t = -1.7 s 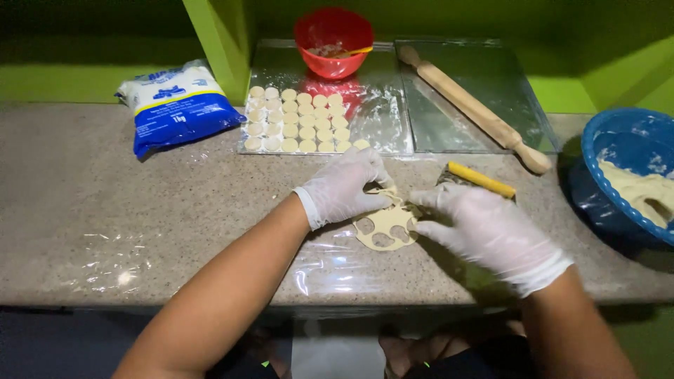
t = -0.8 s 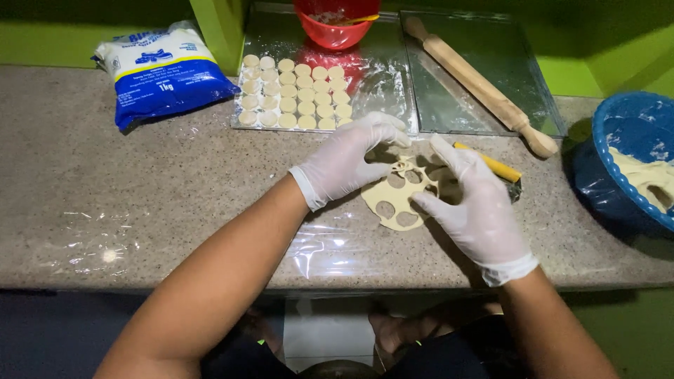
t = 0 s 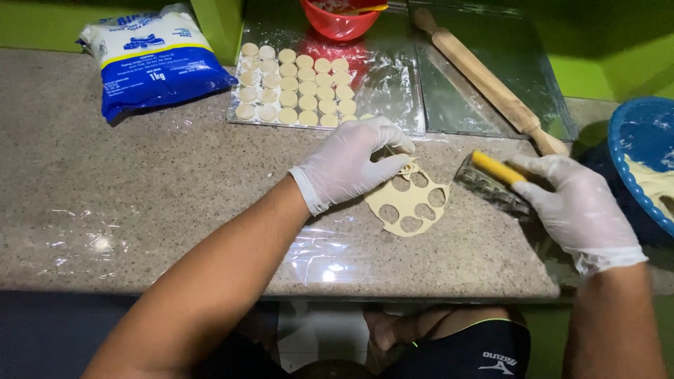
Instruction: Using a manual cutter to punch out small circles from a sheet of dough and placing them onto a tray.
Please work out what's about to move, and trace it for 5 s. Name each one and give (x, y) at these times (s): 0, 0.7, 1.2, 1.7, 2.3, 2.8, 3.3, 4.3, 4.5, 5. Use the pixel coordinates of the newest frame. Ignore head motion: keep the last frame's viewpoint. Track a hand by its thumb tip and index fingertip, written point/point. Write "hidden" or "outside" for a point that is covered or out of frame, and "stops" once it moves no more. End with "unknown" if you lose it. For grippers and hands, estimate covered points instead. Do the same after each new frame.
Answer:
metal dough cutter with yellow handle: (499, 184) (434, 203) (435, 203) (432, 202) (429, 200) (428, 200) (429, 201) (424, 205) (429, 212) (443, 219)
left hand: (408, 158)/(410, 154) (401, 197)/(413, 195) (404, 202)/(413, 192) (403, 205)/(414, 196) (403, 204)/(412, 193) (402, 202)/(418, 195) (403, 203)/(419, 198) (420, 202)/(416, 206) (423, 197)/(428, 181) (404, 167)/(403, 161)
right hand: (514, 183)/(511, 157) (465, 217)/(459, 190) (462, 221)/(459, 191) (454, 221)/(447, 191) (448, 221)/(442, 192) (450, 222)/(440, 194) (446, 218)/(445, 188) (434, 206)/(433, 189) (434, 215)/(438, 203) (431, 213)/(434, 188)

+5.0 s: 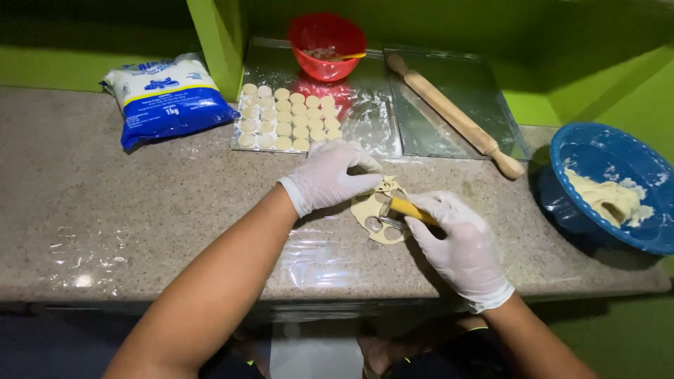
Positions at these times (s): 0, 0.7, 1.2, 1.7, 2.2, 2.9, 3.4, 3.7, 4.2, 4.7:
dough sheet with punched holes: (377, 212) (387, 216) (395, 216) (392, 215) (376, 207) (382, 205) (387, 191) (386, 193) (383, 198) (381, 200)
metal dough cutter with yellow handle: (411, 216) (441, 210) (445, 179) (459, 168) stops
small dough circle: hidden (393, 219) (393, 219) (393, 219) (384, 206) (394, 188) (395, 177) (395, 175) (407, 157) (397, 168)
left hand: (382, 182)/(381, 177) (375, 188)/(381, 189) (380, 200)/(381, 191) (389, 191)/(386, 191) (376, 172)/(376, 172) (375, 190)/(390, 189) (395, 189)/(393, 192) (395, 191)/(392, 192) (394, 201)/(391, 186) (391, 179)/(383, 191)
right hand: (406, 219)/(407, 197) (457, 208)/(457, 193) (455, 171)/(446, 172) (394, 133)/(396, 114) (383, 221)/(407, 205) (400, 190)/(387, 187) (395, 185)/(385, 173) (390, 180)/(387, 172) (402, 160)/(399, 149) (394, 168)/(388, 160)

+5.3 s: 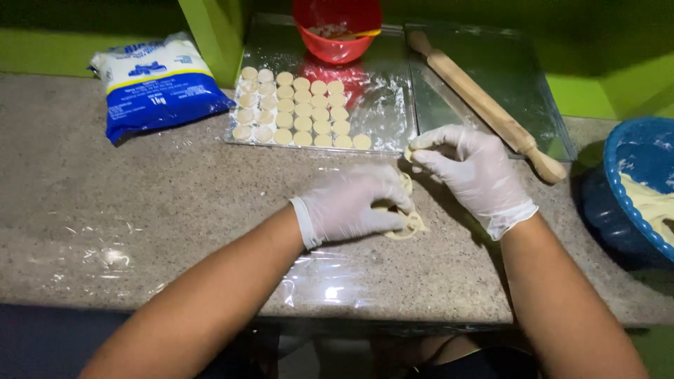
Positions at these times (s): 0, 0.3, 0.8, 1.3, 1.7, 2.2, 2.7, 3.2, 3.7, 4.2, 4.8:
dough sheet with punched holes: (406, 214) (407, 218) (401, 223) (397, 225) (388, 221) (413, 226) (374, 251) stops
metal dough cutter with yellow handle: (495, 195) (495, 195) (495, 195) (495, 195) (495, 195) (495, 195) (471, 193) (463, 202) (405, 221) stops
small dough circle: (411, 153) (390, 130) (358, 123) (356, 126) stops
left hand: (413, 224)/(406, 219) (409, 244)/(408, 226) (407, 240)/(405, 232) (402, 237)/(404, 230) (394, 198)/(417, 192) (398, 222)/(403, 206) (391, 202)/(400, 183) (387, 186)/(400, 190) (378, 220)/(378, 235) (378, 214)/(388, 226) (378, 215)/(392, 222)
right hand: (414, 152)/(416, 138) (409, 153)/(393, 130) (377, 142)/(347, 124) (376, 142)/(354, 129) (386, 134)/(361, 126) (414, 204)/(412, 204) (494, 185)/(490, 178) (484, 202)/(470, 176) (432, 235)/(424, 201) stops

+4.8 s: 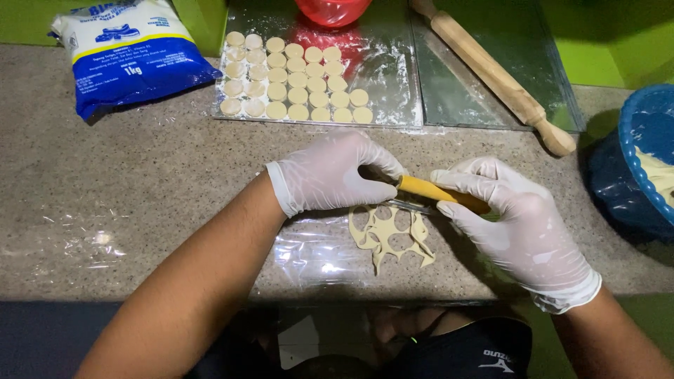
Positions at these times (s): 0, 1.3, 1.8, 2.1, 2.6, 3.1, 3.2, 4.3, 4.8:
dough sheet with punched holes: (389, 231) (389, 231) (383, 229) (387, 230) (395, 227) (402, 208) (400, 207) (391, 206) (393, 208)
metal dough cutter with yellow handle: (432, 197) (408, 194) (410, 196) (436, 207) (453, 192) (451, 178) (450, 178) (463, 213) (463, 213)
small dough circle: hidden hidden hidden hidden hidden (428, 158) (429, 157) (412, 173) (409, 171)
left hand: (388, 191)/(402, 199) (409, 202)/(399, 200) (394, 177)/(396, 172) (389, 185)/(387, 182) (403, 188)/(421, 182) (409, 185)/(416, 172) (410, 188)/(419, 177) (406, 173)/(400, 183) (401, 168)/(403, 169)
right hand: (440, 210)/(434, 178) (428, 194)/(416, 180) (415, 214)/(415, 183) (430, 211)/(423, 188) (453, 190)/(458, 177) (454, 164)/(447, 146) (457, 160)/(452, 140) (504, 209)/(498, 188) unknown

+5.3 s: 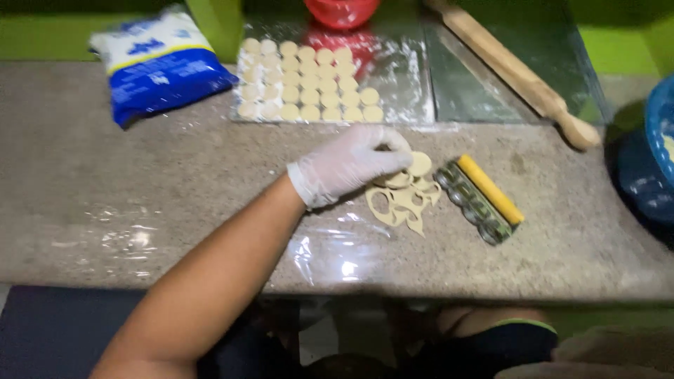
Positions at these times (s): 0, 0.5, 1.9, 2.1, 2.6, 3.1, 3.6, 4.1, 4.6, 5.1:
dough sheet with punched holes: (402, 198) (396, 196) (387, 196) (387, 196) (387, 199) (389, 198) (389, 198) (389, 198) (389, 198) (394, 203)
small dough circle: (418, 163) (412, 153) (415, 152) (418, 152) (420, 158) (429, 132) (423, 128) (409, 133) (362, 84) (364, 80)
left hand: (411, 162)/(412, 161) (408, 151)/(408, 156) (403, 162)/(406, 167) (401, 162)/(404, 169) (402, 159)/(403, 169) (405, 156)/(420, 136) (414, 145)/(419, 104) (413, 146)/(413, 138) (372, 98)/(352, 91) (409, 175)/(381, 182)
right hand: (461, 343)/(502, 378) (427, 106)/(421, 100) (411, 156)/(409, 138) (415, 155)/(411, 140) (417, 165)/(410, 148) (426, 131)/(427, 120) (415, 124)/(422, 107) (404, 134)/(410, 116) (413, 120)/(408, 106) (436, 134)/(425, 129)

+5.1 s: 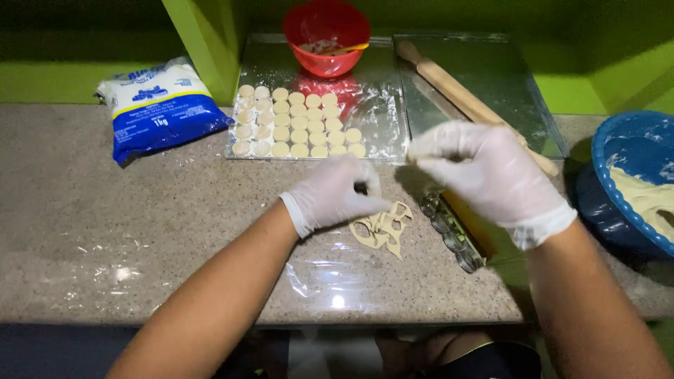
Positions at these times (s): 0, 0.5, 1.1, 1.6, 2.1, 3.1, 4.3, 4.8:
dough sheet with punched holes: (381, 227) (381, 229) (375, 229) (382, 223) (379, 195) (347, 159) (374, 145) (383, 162)
metal dough cutter with yellow handle: (458, 227) (458, 227) (458, 227) (458, 227) (453, 206) (420, 124) (449, 120) (449, 120)
left hand: (394, 203)/(370, 209) (388, 211)/(373, 211) (385, 209)/(368, 210) (388, 237)/(383, 205) (382, 200)/(386, 191) (379, 163)/(375, 173) (385, 142)/(388, 152) (389, 187)/(384, 180)
right hand: (416, 166)/(406, 162) (349, 126)/(345, 111) (350, 123)/(347, 118) (395, 177)/(409, 162) (466, 203)/(480, 207) (396, 130)/(400, 102) (380, 173)/(390, 123) (387, 164)/(384, 145)

